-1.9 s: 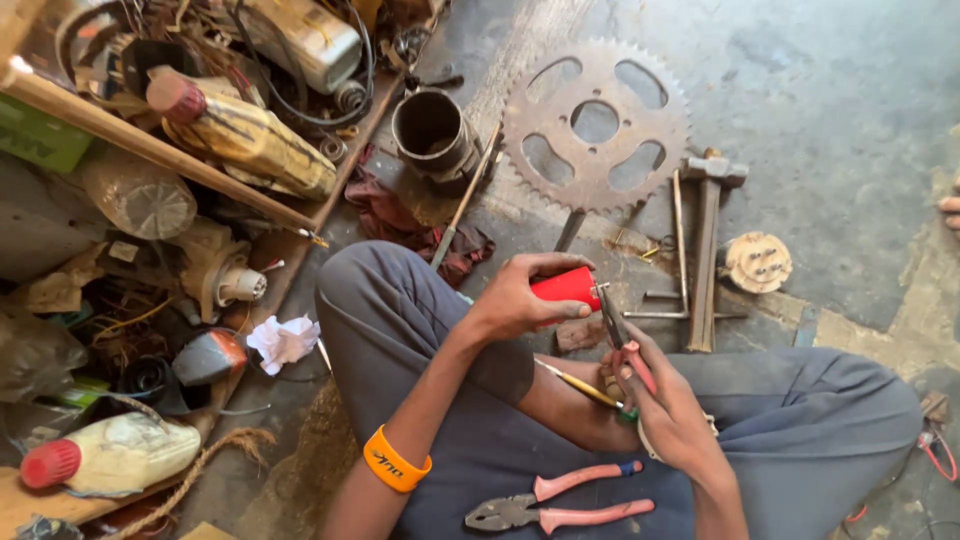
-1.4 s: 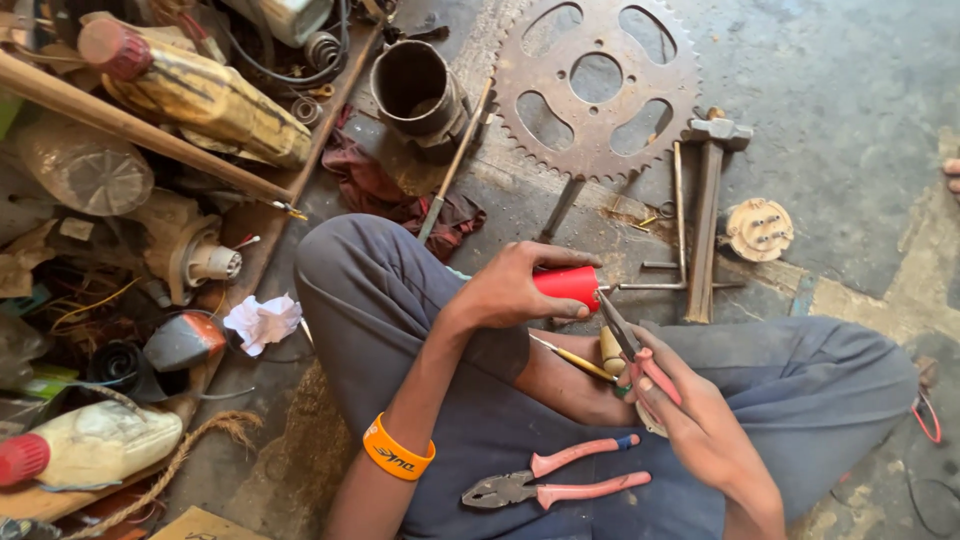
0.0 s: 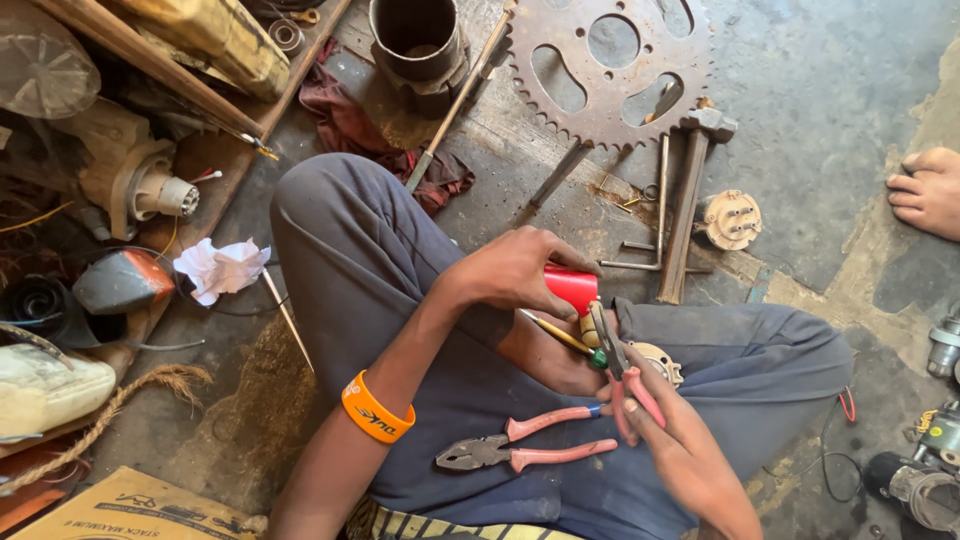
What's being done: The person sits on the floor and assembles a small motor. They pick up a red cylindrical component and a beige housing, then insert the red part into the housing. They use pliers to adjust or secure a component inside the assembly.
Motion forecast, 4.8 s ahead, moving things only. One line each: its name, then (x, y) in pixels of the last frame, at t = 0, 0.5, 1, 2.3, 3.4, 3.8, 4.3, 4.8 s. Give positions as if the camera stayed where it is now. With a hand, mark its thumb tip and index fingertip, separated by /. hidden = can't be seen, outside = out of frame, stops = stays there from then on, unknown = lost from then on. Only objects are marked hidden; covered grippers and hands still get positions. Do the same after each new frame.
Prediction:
red cylindrical component: (570, 289) (565, 317) (563, 320) (566, 320) (566, 323) (569, 322) stops
needle-nose pliers with pink handles: (622, 372) (639, 395) (636, 395) (638, 394) (634, 394) (629, 394) (643, 388) (648, 386)
left hand: (569, 318)/(589, 272) (555, 350)/(603, 319) (555, 351)/(606, 324) (559, 353)/(599, 325) (560, 355)/(596, 320) (570, 354)/(596, 322) stops
right hand: (625, 402)/(614, 360) (646, 432)/(630, 383) (642, 431)/(628, 379) (640, 426)/(629, 375) (633, 419)/(627, 373) (609, 408)/(638, 411) (620, 399)/(641, 398) (625, 397)/(636, 388)

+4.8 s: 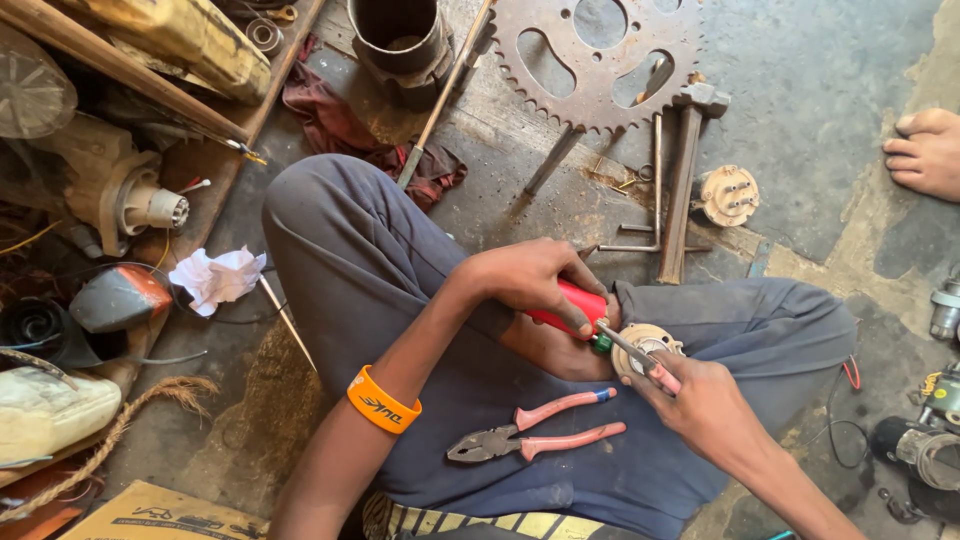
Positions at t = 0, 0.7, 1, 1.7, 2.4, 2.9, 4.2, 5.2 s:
red cylindrical component: (576, 306) (580, 306) (576, 313) (581, 322) stops
needle-nose pliers with pink handles: (653, 368) (658, 364) (655, 369) (659, 397) (639, 396) stops
left hand: (580, 340)/(602, 311) (583, 338)/(597, 307) (576, 344)/(597, 315) (555, 346)/(606, 311) (562, 338)/(606, 321) (559, 338)/(606, 322) (556, 343)/(607, 321) (571, 357)/(587, 325)
right hand: (631, 379)/(641, 369) (644, 376)/(652, 363) (660, 391)/(653, 381) (661, 409)/(636, 406) (639, 415)/(635, 431) (629, 411)/(620, 409) (604, 423)/(638, 429) (615, 428)/(646, 432)

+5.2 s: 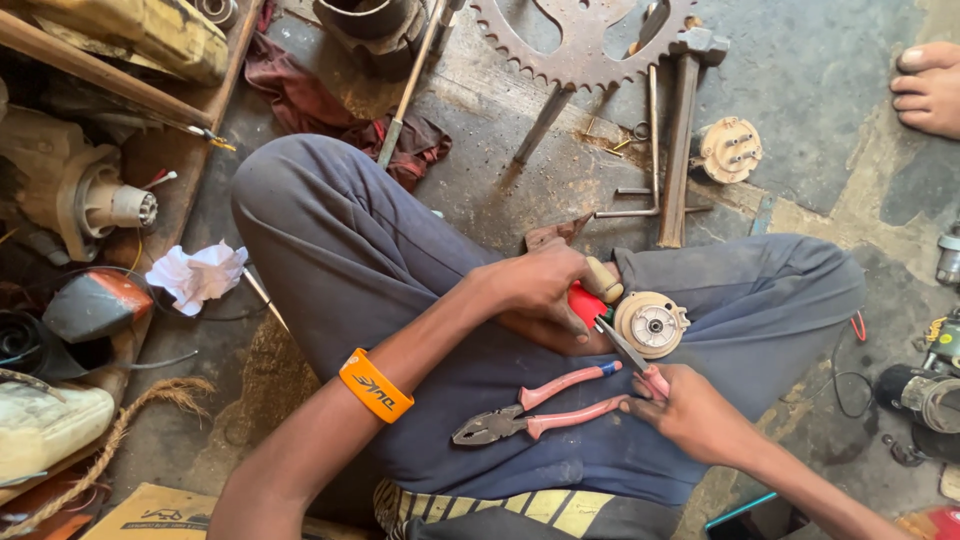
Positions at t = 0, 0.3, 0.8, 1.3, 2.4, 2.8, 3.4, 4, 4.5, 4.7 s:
needle-nose pliers with pink handles: (643, 369) (648, 369) (647, 366) (644, 380) (621, 386) (620, 379) (618, 372) (625, 374) (642, 362) (648, 356)
left hand: (575, 337)/(590, 303) (578, 337)/(585, 303) (584, 340)/(602, 298) (571, 325)/(596, 291) (588, 345)/(592, 300) (552, 318)/(593, 296) (559, 321)/(596, 296) (580, 347)/(595, 298) (573, 334)/(606, 286) (576, 332)/(603, 282)
right hand: (624, 404)/(657, 406) (630, 406)/(659, 403) (634, 389)/(655, 405) (647, 391)/(615, 387) (615, 399)/(607, 416) (611, 391)/(611, 405) (613, 385)/(609, 391) (603, 396)/(616, 412) (613, 390)/(644, 404) (617, 387)/(662, 392)

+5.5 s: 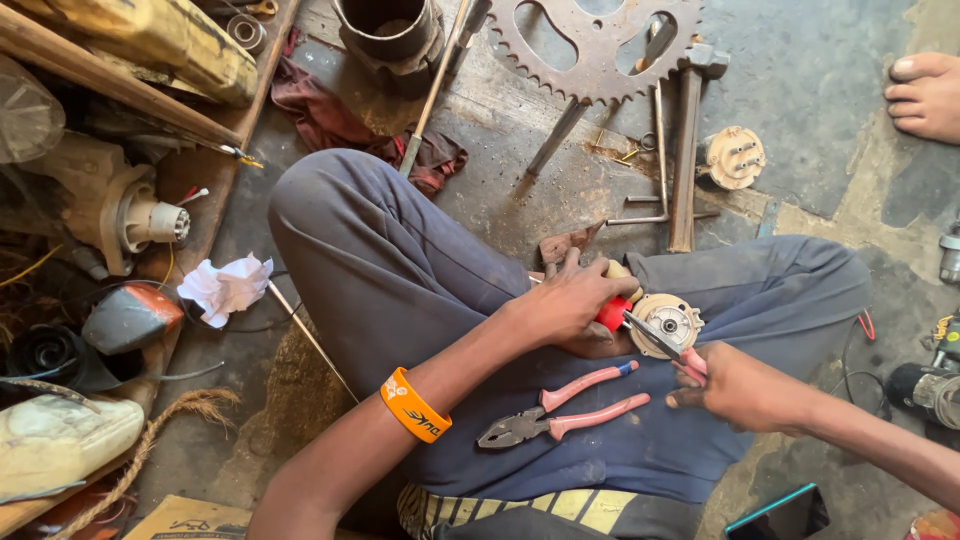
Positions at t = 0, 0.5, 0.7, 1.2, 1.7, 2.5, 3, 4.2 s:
needle-nose pliers with pink handles: (679, 355) (682, 358) (683, 355) (667, 374) (653, 383) (654, 378) (657, 375) (663, 380)
left hand: (606, 341)/(637, 285) (600, 344)/(635, 291) (600, 343)/(637, 291) (599, 331)/(629, 296) (595, 336)/(625, 293) (597, 332)/(628, 301) stops
right hand: (671, 401)/(711, 391) (676, 405)/(715, 395) (680, 406)/(718, 391) (658, 391)/(652, 408) (650, 399)/(641, 413) (646, 390)/(649, 418) (651, 388)/(644, 401) (644, 405)/(666, 418)

